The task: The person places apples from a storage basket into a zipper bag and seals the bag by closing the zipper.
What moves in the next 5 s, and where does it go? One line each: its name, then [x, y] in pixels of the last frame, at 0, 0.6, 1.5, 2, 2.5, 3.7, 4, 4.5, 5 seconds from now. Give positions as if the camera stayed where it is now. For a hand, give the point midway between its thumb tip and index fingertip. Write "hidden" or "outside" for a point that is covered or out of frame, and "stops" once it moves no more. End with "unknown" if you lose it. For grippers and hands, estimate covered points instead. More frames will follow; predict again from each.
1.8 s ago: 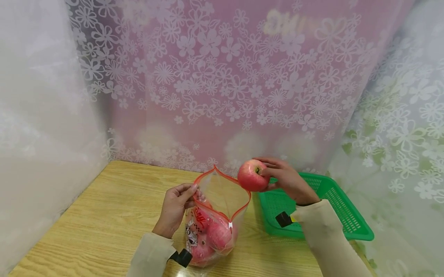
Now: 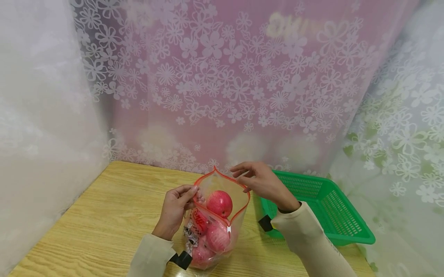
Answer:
clear printed bag with red zipper: [214, 220] [214, 220] [215, 220] [215, 221] [215, 221] [214, 220] [213, 220] [216, 219] [220, 208]
left hand: [203, 188] [203, 188] [203, 188] [203, 188] [203, 188] [202, 170] [215, 166] [212, 170] [197, 166]
right hand: [237, 176] [238, 178] [244, 202] [239, 229] [234, 239] [237, 230] [238, 231] [248, 221] [259, 197]

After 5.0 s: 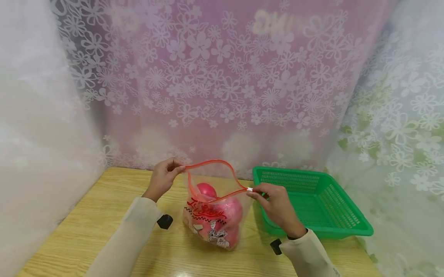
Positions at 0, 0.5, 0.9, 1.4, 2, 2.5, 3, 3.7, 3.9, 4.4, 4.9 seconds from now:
clear printed bag with red zipper: [214, 209] [211, 200] [211, 201] [212, 201] [212, 201] [211, 203] [216, 204] [214, 204] [216, 204] stops
left hand: [190, 168] [181, 172] [177, 176] [181, 175] [205, 171] [248, 177] [255, 184] [225, 181] [209, 180] [187, 180] [188, 179]
right hand: [252, 196] [257, 176] [257, 175] [257, 178] [256, 179] [255, 180] [256, 180] [262, 178] [265, 177] stops

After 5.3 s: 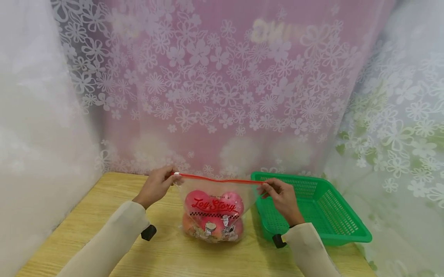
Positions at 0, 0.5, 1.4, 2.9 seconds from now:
clear printed bag with red zipper: [214, 209] [210, 235] [205, 228] [196, 221]
left hand: [187, 178] [182, 194] [180, 183] [177, 190]
right hand: [266, 186] [267, 198] [245, 183] [239, 177]

